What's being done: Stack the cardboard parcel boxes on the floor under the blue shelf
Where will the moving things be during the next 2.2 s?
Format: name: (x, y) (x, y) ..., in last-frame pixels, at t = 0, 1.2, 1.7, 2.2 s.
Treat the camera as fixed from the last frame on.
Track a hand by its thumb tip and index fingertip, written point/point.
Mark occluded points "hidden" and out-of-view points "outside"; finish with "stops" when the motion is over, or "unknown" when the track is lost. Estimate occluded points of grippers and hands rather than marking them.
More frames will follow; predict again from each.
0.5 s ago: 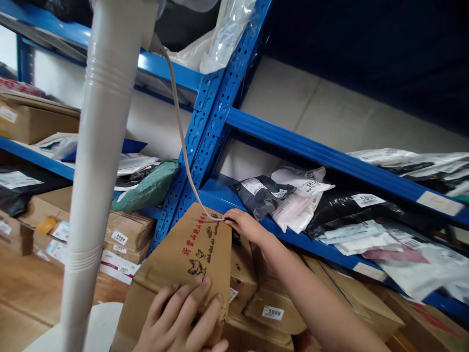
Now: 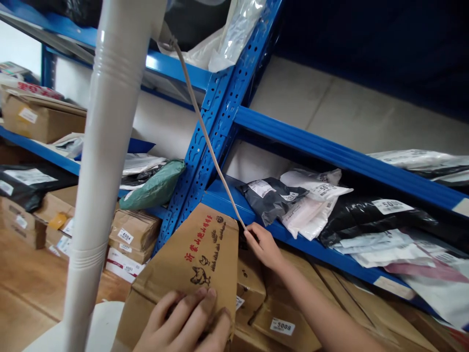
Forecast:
left hand: (216, 319)/(222, 314) (161, 326)/(126, 280) (166, 327)/(149, 311) (172, 312)/(160, 295)
right hand: (244, 230)/(245, 236) outside/(182, 332) unknown

